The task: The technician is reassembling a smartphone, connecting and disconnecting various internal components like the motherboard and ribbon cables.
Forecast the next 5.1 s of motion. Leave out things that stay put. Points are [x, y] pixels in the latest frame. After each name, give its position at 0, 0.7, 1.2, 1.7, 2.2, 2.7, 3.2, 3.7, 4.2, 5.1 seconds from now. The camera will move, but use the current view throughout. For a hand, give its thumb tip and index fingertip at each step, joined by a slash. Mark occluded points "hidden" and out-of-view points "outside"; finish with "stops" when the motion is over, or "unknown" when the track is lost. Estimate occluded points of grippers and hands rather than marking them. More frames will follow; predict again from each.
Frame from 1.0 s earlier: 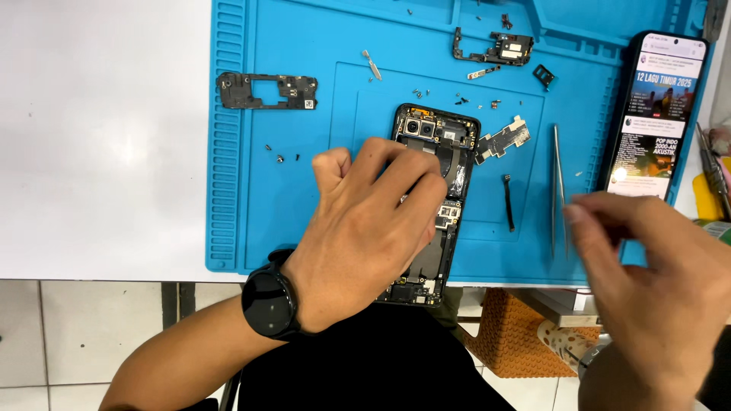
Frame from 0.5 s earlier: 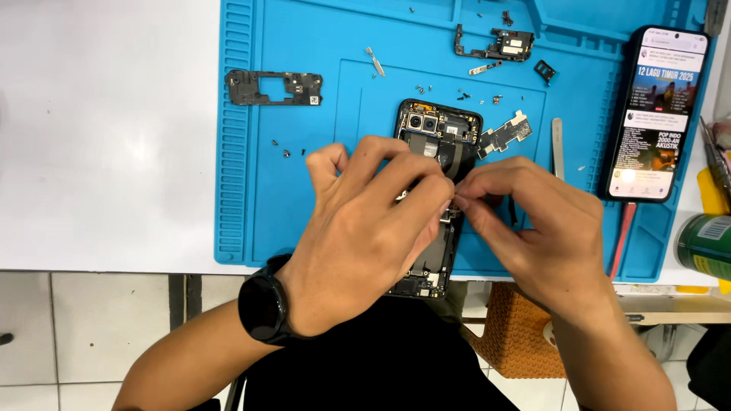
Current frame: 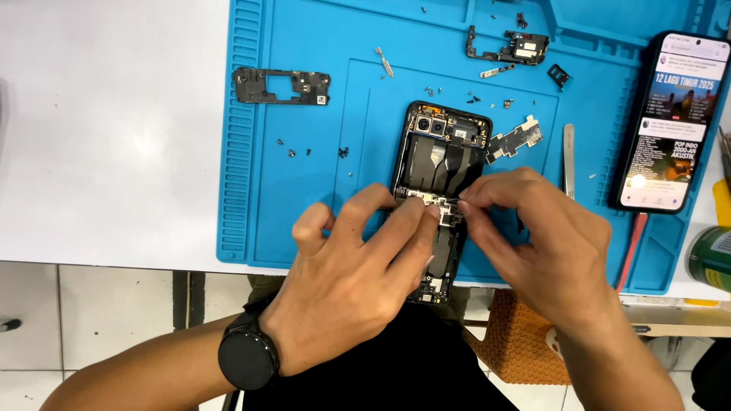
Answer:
metal tweezers: [569, 177] [569, 177] [569, 177] [625, 227] [579, 228] [558, 227] [560, 226] [555, 224] [534, 213] [533, 219]
left hand: [412, 237]/[429, 213] [411, 236]/[428, 206] [413, 233]/[428, 212] [405, 234]/[425, 212] [397, 238]/[425, 212] [410, 196]/[429, 196] [413, 186]/[431, 206] [410, 184]/[429, 205] [394, 206]/[411, 207] [421, 235]/[423, 210]
right hand: [468, 200]/[475, 205] [462, 212]/[461, 202] [555, 230]/[596, 169] [594, 238]/[602, 213] [517, 212]/[543, 209] [500, 209]/[520, 208] [497, 215]/[517, 207] [491, 214]/[515, 207] [485, 216]/[503, 204] [482, 220]/[495, 210]

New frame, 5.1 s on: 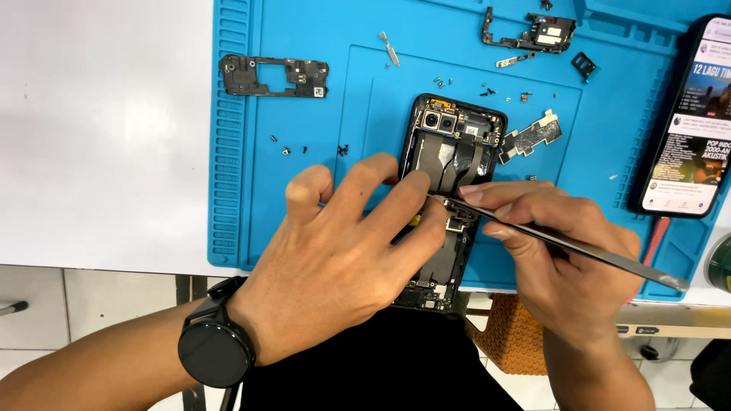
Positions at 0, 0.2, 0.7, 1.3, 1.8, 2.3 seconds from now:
metal tweezers: [560, 241] [561, 241] [562, 240] [561, 232] [559, 227] [651, 226]
left hand: [426, 242]/[429, 213] [417, 228]/[430, 213] [411, 231]/[430, 213] [398, 223]/[425, 210] [390, 218]/[422, 206] [403, 235]/[414, 211]
right hand: [493, 226]/[507, 214] [492, 227]/[509, 217] [491, 228]/[509, 215] [497, 225]/[513, 210] [505, 219]/[520, 213] [600, 240]/[642, 177]

